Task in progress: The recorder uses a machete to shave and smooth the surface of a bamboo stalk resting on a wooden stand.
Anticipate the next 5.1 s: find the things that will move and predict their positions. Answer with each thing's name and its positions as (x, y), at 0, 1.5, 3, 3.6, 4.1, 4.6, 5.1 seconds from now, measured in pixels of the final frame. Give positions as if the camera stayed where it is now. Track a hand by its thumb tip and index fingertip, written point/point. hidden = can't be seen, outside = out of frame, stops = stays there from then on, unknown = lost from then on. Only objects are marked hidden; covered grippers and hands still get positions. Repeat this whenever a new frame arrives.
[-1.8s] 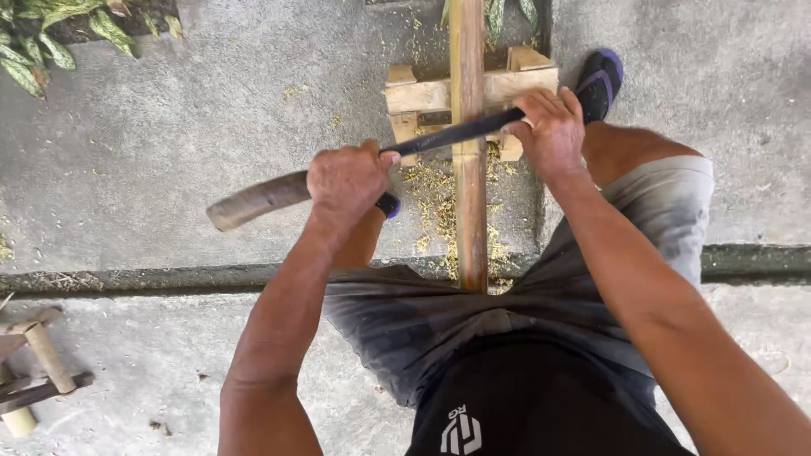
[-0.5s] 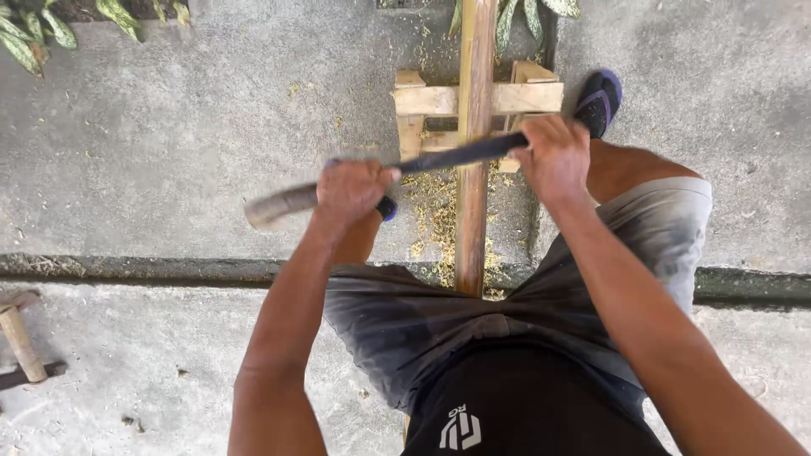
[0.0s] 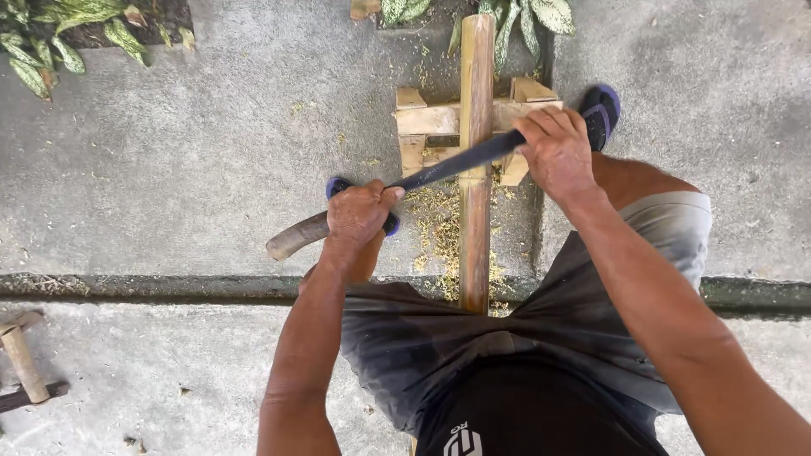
machete with wooden handle: (418, 180) (449, 54) (446, 39) (446, 18) (449, 36) (450, 27) (451, 23)
left hand: (401, 197)/(378, 207) (381, 84)/(375, 76) (391, 51)/(383, 57) (390, 37)/(381, 37) (385, 38)/(376, 49) stops
right hand: (517, 162)/(516, 137) (555, 31)/outside (586, 10)/outside outside (574, 20)/outside (578, 15)/outside (573, 10)/outside

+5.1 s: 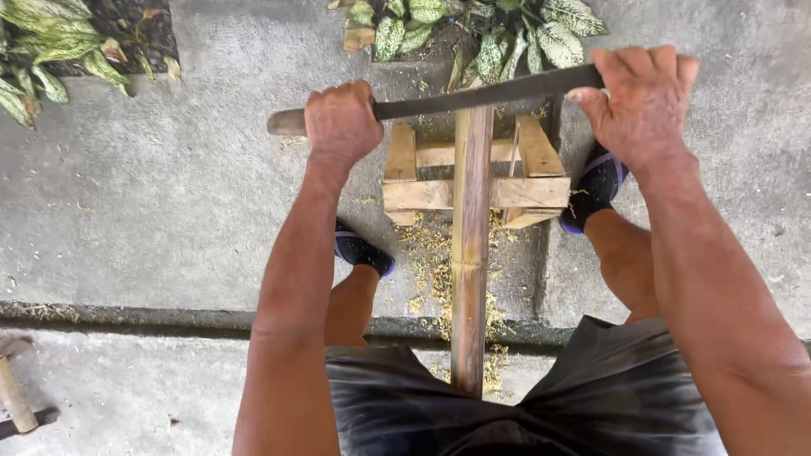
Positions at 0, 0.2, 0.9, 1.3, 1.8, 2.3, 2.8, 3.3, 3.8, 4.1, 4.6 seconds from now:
machete with wooden handle: (441, 103) (443, 125) (445, 105) (444, 120) (444, 96) (435, 120) (434, 116) (433, 116) (433, 104) (433, 102) (437, 109)
left hand: (373, 109)/(365, 117) (376, 118)/(366, 121) (377, 116)/(371, 116) (380, 123)/(374, 119) (371, 108)/(364, 109) (362, 111)/(353, 117) (356, 109)/(351, 112) (355, 111)/(351, 113) (361, 118)/(351, 126) stops
right hand: (572, 101)/(600, 75) (578, 111)/(604, 82) (584, 96)/(624, 63) (576, 102)/(612, 68) (583, 85)/(606, 52) (556, 107)/(574, 74) (558, 106)/(574, 72) (552, 101)/(579, 68) (558, 97)/(579, 70) (561, 90)/(584, 68) (564, 103)/(592, 69)

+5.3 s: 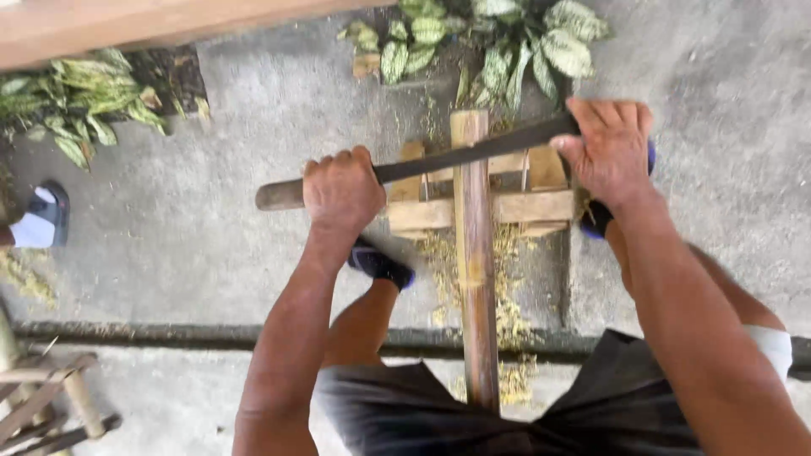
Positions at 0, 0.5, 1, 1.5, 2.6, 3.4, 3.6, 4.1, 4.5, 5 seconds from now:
machete with wooden handle: (433, 162) (424, 143) (421, 132) (416, 127) (424, 132) (427, 140) (424, 130) (413, 131) (382, 116) (365, 235)
left hand: (367, 160)/(358, 172) (360, 153)/(349, 157) (356, 154)/(352, 154) (360, 146)/(348, 142) (358, 144)/(351, 144) (356, 144)/(354, 138) (356, 151)/(353, 149) (356, 134)/(348, 132) (343, 171)/(336, 162) (402, 343)/(394, 339)
right hand: (559, 131)/(576, 94) (546, 132)/(557, 96) (552, 126)/(561, 90) (548, 120)/(555, 91) (553, 122)/(571, 89) (546, 126)/(567, 88) (550, 130)/(562, 94) (538, 125)/(548, 93) (475, 141)/(498, 78) (442, 313)/(437, 279)

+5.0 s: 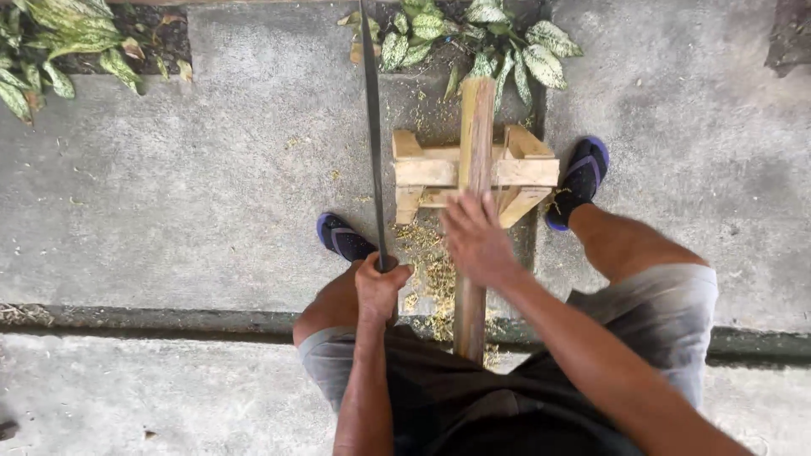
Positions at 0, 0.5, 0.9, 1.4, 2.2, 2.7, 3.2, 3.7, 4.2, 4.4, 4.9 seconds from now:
machete with wooden handle: (375, 158) (362, 177) (371, 199) (373, 192) (391, 185) (399, 169) (482, 195) (477, 210) (483, 141) (485, 132) (481, 140)
bamboo stalk: (473, 234) (481, 236) (486, 243) (480, 274) (486, 289) (486, 288) (505, 239) stops
left hand: (407, 265)/(397, 265) (404, 266)/(396, 268) (415, 266)/(403, 271) (410, 262)/(403, 264) (414, 268)/(406, 266) (412, 256)/(401, 256) (409, 242)/(394, 232) (408, 233)/(396, 221) (409, 146)/(395, 153) stops
right hand: (447, 235)/(442, 204) (463, 297)/(500, 266) (455, 304)/(495, 276) (455, 330)/(491, 295) (461, 346)/(486, 315) (467, 354)/(484, 312) (532, 237)/(535, 225) (588, 173)/(577, 184) (615, 105)/(593, 112) (616, 94)/(593, 99) (611, 109)/(591, 112)

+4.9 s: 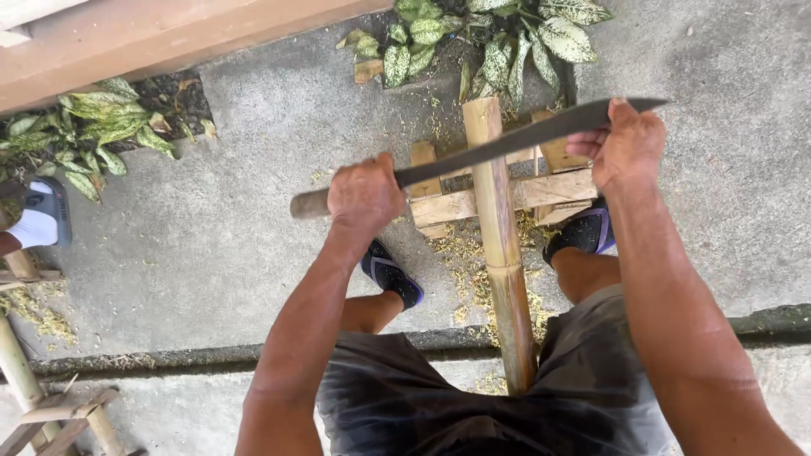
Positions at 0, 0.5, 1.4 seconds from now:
machete with wooden handle: (471, 156) (470, 137) (461, 141)
left hand: (394, 172)/(382, 177) (389, 154)/(379, 157) (383, 156)/(377, 157)
right hand: (622, 95)/(600, 101) (622, 77)/(599, 83) (608, 75)/(589, 81)

